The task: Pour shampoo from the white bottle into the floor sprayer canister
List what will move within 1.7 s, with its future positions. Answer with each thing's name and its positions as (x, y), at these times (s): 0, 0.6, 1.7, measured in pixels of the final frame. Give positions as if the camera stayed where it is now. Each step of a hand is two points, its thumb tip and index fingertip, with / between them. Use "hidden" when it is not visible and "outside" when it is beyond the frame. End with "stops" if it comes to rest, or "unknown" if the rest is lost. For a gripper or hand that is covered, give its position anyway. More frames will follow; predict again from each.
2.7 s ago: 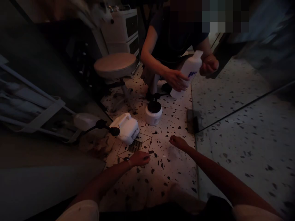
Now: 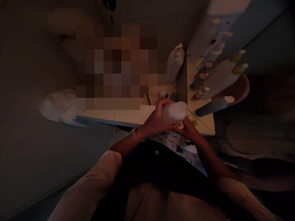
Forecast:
white plastic bottle: (173, 114) (170, 96) (180, 97)
yellow nozzle cap: (191, 120) (195, 94) (183, 76)
left hand: (181, 124)/(169, 101) (179, 102)/(169, 83) (183, 101)/(180, 82)
right hand: (168, 125)/(169, 115) (188, 101)/(187, 98) (180, 77)/(195, 83)

